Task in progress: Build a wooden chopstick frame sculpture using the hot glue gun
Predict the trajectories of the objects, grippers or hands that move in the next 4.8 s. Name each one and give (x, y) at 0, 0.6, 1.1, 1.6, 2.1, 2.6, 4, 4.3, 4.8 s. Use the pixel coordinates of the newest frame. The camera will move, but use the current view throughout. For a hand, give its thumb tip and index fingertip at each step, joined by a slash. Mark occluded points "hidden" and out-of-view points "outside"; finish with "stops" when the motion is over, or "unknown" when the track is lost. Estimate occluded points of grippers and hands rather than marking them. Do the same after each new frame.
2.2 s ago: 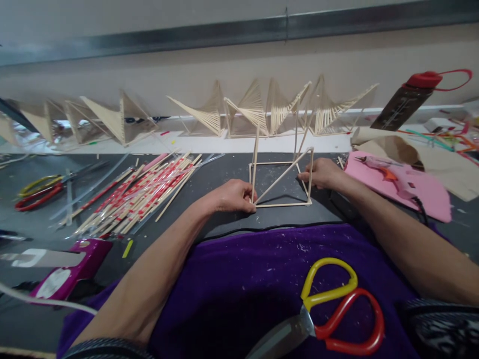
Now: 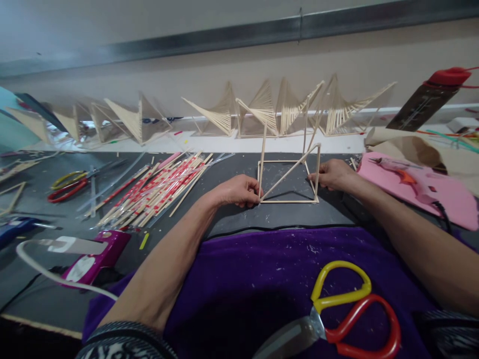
left hand: (261, 203)/(261, 202) (262, 202)/(261, 200) (262, 197)/(259, 198) (263, 196)/(259, 197) (264, 195)/(259, 197) (277, 158)/(272, 161) (332, 102)/(329, 112) (322, 72)/(332, 44) (324, 114)/(318, 116)
right hand: (309, 178)/(316, 184) (308, 177)/(315, 184) (310, 172)/(317, 180) (405, 88)/(394, 104) (361, 141)/(355, 130) (344, 152)/(338, 160) (375, 148)/(370, 152) (440, 111)/(457, 92) (346, 149)/(333, 127)

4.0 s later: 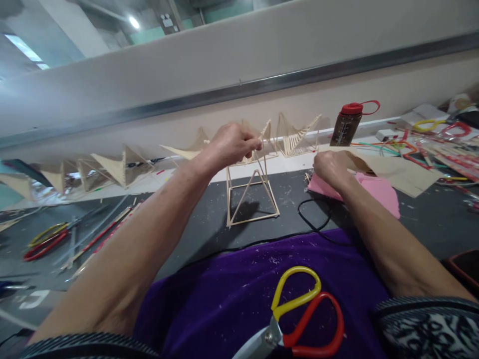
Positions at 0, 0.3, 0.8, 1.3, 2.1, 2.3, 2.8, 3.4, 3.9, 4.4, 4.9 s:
left hand: (258, 145)/(260, 151) (240, 132)/(244, 115) (250, 156)/(251, 156) (269, 173)/(268, 170) (265, 173)/(264, 175) (269, 166)/(266, 163) (231, 172)/(229, 169) (231, 226)/(228, 228) (231, 223)/(228, 218) (232, 222)/(233, 224) (215, 205)/(217, 204)
right hand: (318, 165)/(317, 168) (347, 135)/(354, 121) (278, 175)/(268, 160) (267, 179)/(269, 181) (308, 150)/(306, 150) (343, 122)/(341, 124) (298, 157)/(299, 163) (284, 185)/(284, 187) (265, 184)/(264, 181) (269, 182)/(269, 184) (266, 191)/(268, 193)

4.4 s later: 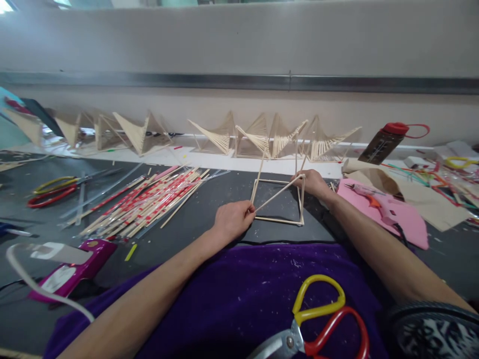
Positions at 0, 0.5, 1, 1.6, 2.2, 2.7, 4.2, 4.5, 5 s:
wooden chopstick frame: (279, 189) (275, 191) (274, 188) (271, 192) (270, 194) (270, 194) (264, 197) stops
left hand: (253, 213)/(252, 215) (239, 193)/(239, 192) (248, 183)/(251, 184) (250, 181)/(252, 181) (239, 171)/(240, 170) (255, 195)/(245, 217) (250, 180)/(254, 175) stops
right hand: (295, 181)/(292, 183) (294, 190)/(293, 192) (293, 204)/(294, 200) (285, 218)/(284, 211) (288, 222)/(281, 213) (342, 162)/(341, 180) (292, 196)/(283, 186) (292, 200)/(286, 192) (276, 193)/(280, 194)

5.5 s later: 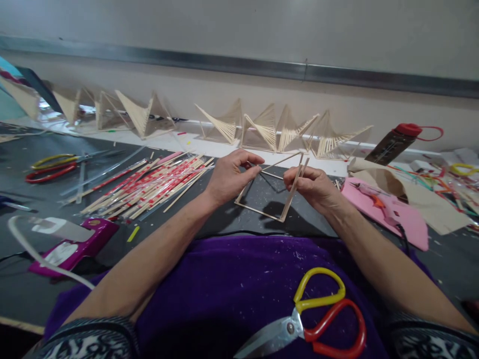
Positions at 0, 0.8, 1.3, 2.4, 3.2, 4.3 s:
left hand: (259, 168)/(263, 164) (259, 167)/(262, 163) (259, 167)/(261, 163) (258, 165)/(258, 161) (256, 164)/(254, 160) (251, 162)/(249, 158)
right hand: (292, 183)/(287, 179) (275, 178)/(278, 180) (270, 179)/(273, 180) (264, 176)/(268, 178) (257, 177)/(262, 179) (255, 178)/(257, 180)

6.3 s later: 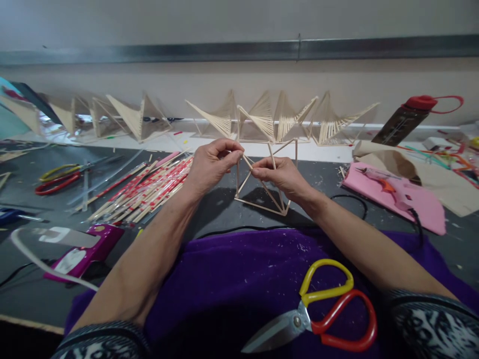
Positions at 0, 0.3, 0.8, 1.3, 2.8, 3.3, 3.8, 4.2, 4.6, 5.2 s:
pink hot glue gun: hidden hidden hidden hidden hidden (426, 148) (443, 145) (383, 148) (381, 147) (354, 166)
right hand: (251, 172)/(253, 173) (267, 174)/(265, 169) (280, 223)/(277, 228) (297, 205)/(290, 203) unknown

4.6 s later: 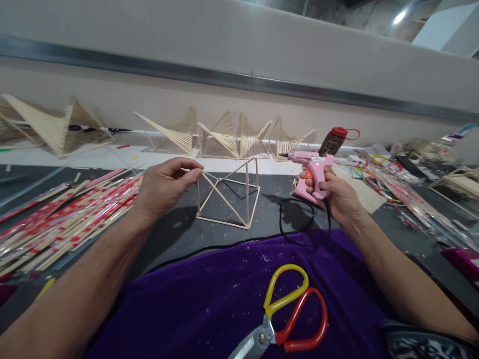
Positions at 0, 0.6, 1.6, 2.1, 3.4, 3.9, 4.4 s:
wooden chopstick frame: (229, 194) (225, 202) (217, 208) stops
pink hot glue gun: (315, 167) (293, 185) (232, 181) (234, 180) stops
left hand: (201, 173)/(201, 170) (201, 176)/(203, 173) (200, 182)/(205, 172) stops
right hand: (315, 186)/(308, 174) (291, 208)/(282, 201) (230, 205)/(236, 203) (231, 203)/(240, 202) (232, 205)/(240, 203) (234, 203)/(242, 201) (235, 205)/(240, 198)

